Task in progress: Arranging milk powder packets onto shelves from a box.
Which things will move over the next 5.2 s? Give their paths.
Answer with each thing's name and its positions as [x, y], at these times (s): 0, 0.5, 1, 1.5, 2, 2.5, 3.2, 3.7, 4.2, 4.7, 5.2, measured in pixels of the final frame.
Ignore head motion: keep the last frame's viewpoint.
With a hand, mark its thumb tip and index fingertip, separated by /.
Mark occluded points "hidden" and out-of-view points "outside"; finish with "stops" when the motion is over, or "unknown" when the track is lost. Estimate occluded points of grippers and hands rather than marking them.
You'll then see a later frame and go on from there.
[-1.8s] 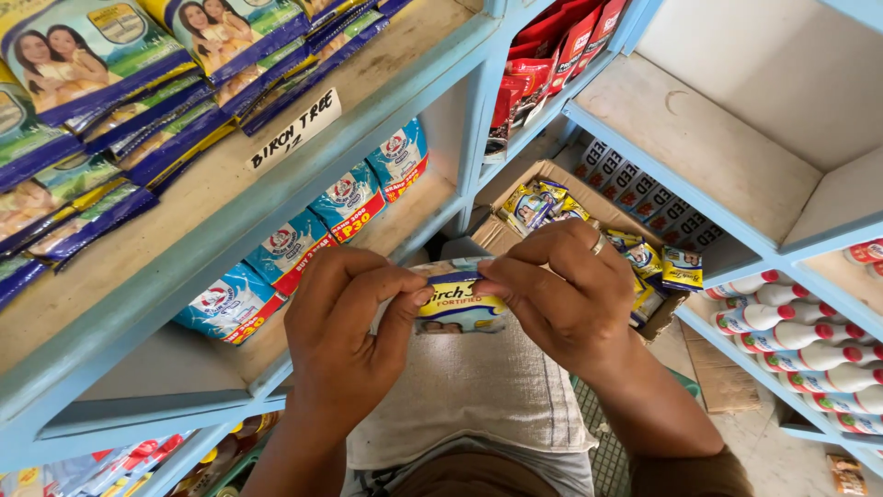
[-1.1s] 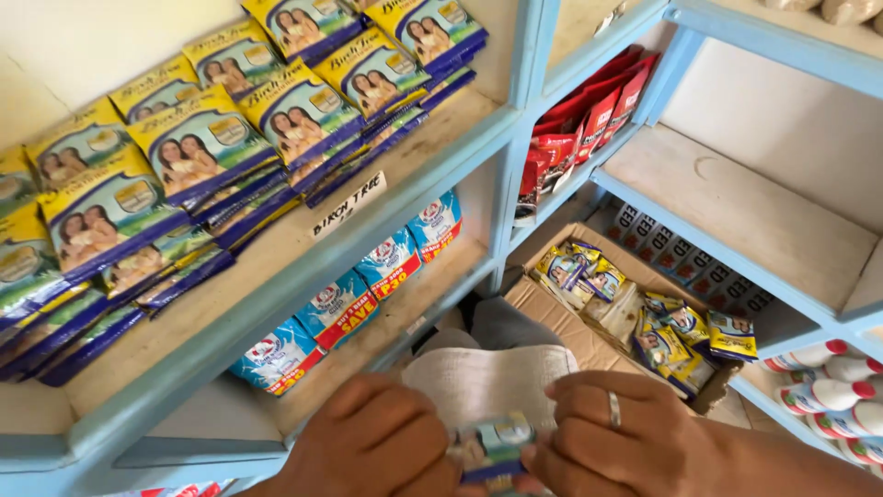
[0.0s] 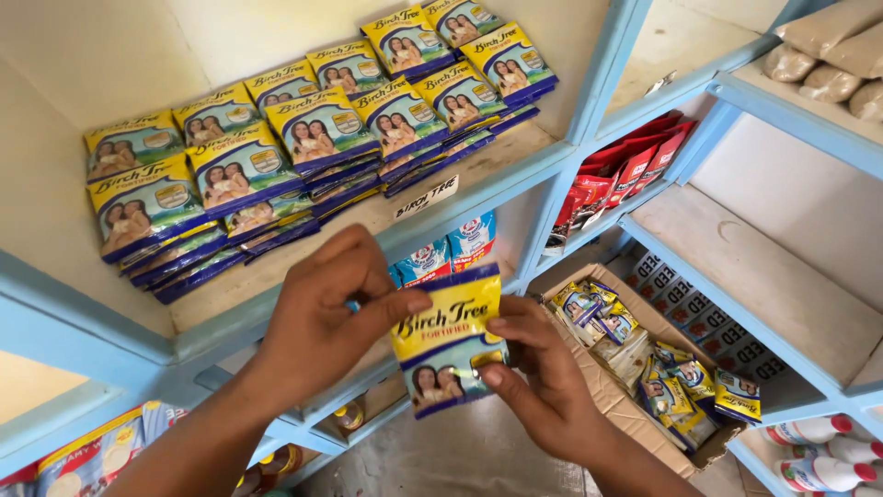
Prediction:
yellow Birch Tree milk powder packet: [450, 341] [382, 103] [291, 64] [295, 87] [297, 92] [301, 87] [307, 78] stops
left hand: [421, 304]/[370, 312] [366, 98]/[330, 17] [280, 57]/[267, 34] [284, 80]/[278, 71] [281, 81]/[284, 55] [296, 61]/[295, 70] [348, 94]/[297, 69] [594, 190]/[603, 140] [604, 382]/[604, 376] [603, 359]/[605, 355] [608, 354]/[609, 349]
right hand: [490, 377]/[505, 320] [423, 140]/[427, 78] [324, 76]/[322, 41] [306, 99]/[311, 77] [287, 117]/[295, 91] [337, 56]/[338, 39] [373, 57]/[390, 31] [558, 183]/[546, 139] [620, 387]/[618, 378] [607, 328]/[605, 328] [585, 295]/[609, 273]

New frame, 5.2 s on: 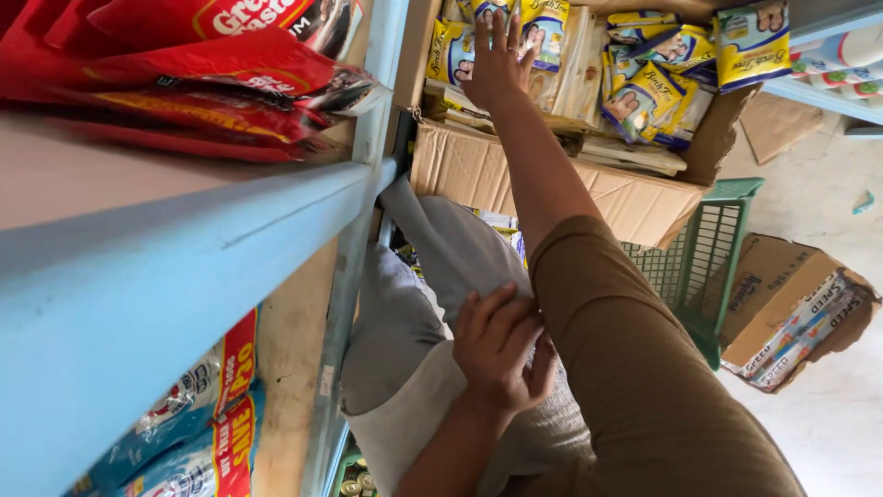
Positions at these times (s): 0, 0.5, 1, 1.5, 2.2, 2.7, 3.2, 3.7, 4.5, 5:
yellow Birch Tree milk powder packet: [455, 55] [500, 83] [539, 308] outside outside outside outside outside hidden hidden
left hand: [548, 332]/[545, 316] [545, 339]/[546, 329] [499, 493]/[498, 427] outside outside unknown
right hand: [466, 81]/[479, 8] [509, 105]/[530, 91] [600, 428]/[647, 429] outside unknown

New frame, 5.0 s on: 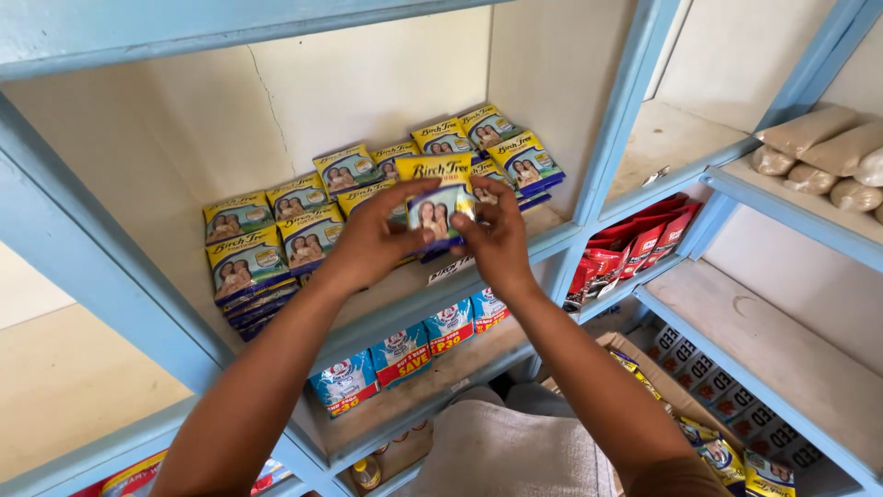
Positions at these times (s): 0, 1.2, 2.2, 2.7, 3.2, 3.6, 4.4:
yellow Birch Tree milk powder packet: [437, 202] [397, 158] [423, 151] [424, 155] stops
left hand: [431, 239]/[437, 182] [404, 159]/[401, 140] [427, 172]/[424, 148] [433, 169]/[424, 146] [472, 153]/[460, 133] [476, 161]/[454, 134] [443, 149]/[425, 128]
right hand: [458, 217]/[478, 180] [424, 162]/[432, 157] [426, 146]/[431, 141] [524, 172]/[504, 165] [494, 187]/[499, 165] [488, 202]/[499, 168] [488, 201]/[499, 166]

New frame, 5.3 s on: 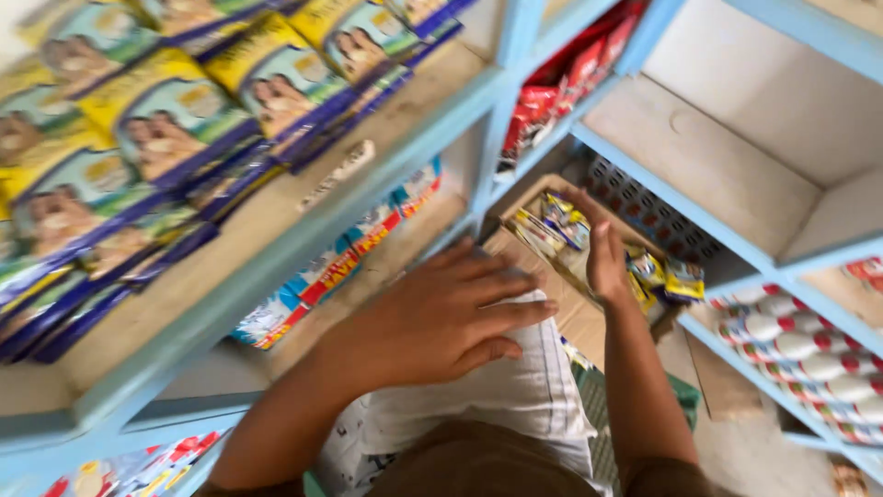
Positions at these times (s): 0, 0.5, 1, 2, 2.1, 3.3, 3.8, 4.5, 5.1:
yellow Birch Tree milk powder packet: [575, 225] [575, 225] [575, 225] [575, 225] [582, 223] [553, 279] [496, 303] [481, 331] [461, 292]
left hand: [515, 359]/[548, 309] [555, 247]/[581, 206] [556, 178]/[567, 148] [558, 275]/[557, 268] [558, 275]/[558, 268] [560, 310]/[563, 267] [479, 306]/[476, 292] [465, 339]/[464, 324] [419, 324]/[382, 241]
right hand: [605, 222]/[571, 192] [636, 348]/[625, 337] [585, 269]/[583, 254] [558, 248]/[558, 233] [555, 247]/[555, 231] [582, 287]/[571, 277] [524, 305]/[524, 303] [488, 332]/[497, 307] [491, 270]/[498, 264]

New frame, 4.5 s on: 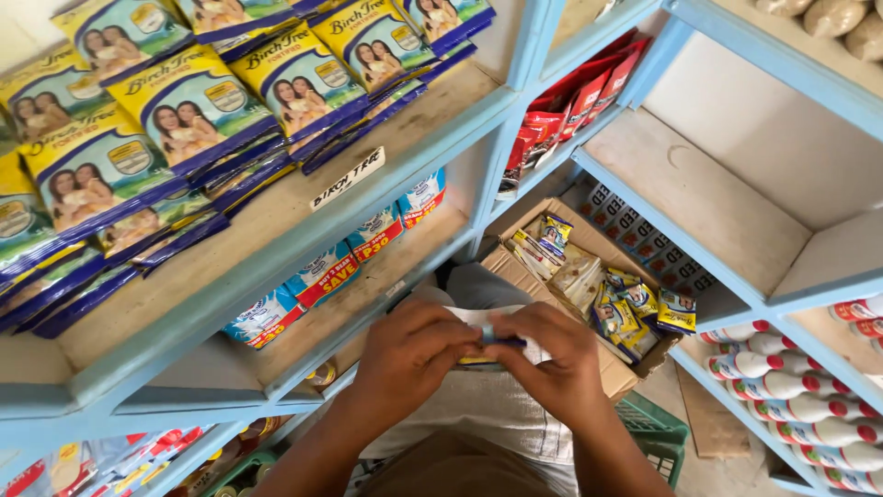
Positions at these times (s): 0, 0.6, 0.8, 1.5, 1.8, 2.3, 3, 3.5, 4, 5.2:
yellow Birch Tree milk powder packet: [486, 344] [468, 313] [466, 284] [410, 216] [400, 44] [376, 38] hidden hidden outside outside
left hand: [470, 349]/[472, 334] [426, 330]/[399, 244] [439, 315]/[416, 249] [415, 254]/[338, 181] outside [400, 14]/outside [400, 20]/outside [399, 24]/outside outside unknown
right hand: [493, 345]/[505, 321] [506, 283]/[513, 277] [514, 256]/[520, 255] [497, 210]/[530, 183] [458, 26]/[477, 31] [422, 12]/[430, 15] [435, 44]/[462, 16] outside outside [254, 56]/[229, 3]

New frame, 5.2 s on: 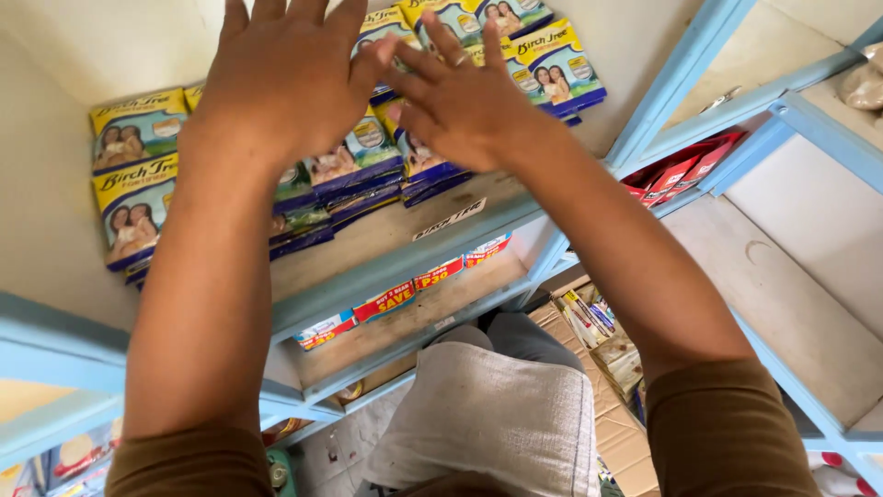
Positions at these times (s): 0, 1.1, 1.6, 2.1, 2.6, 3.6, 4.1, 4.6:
yellow Birch Tree milk powder packet: hidden hidden hidden [704, 395] [682, 383] [655, 357] [583, 362] [588, 377]
right hand: [397, 108]/[384, 60] [431, 91]/[416, 28] [745, 427]/[705, 408] [669, 428]/[662, 422] [671, 387]/[665, 381] [641, 406]/[654, 412] [590, 384]/[598, 358] [596, 385]/[600, 376]

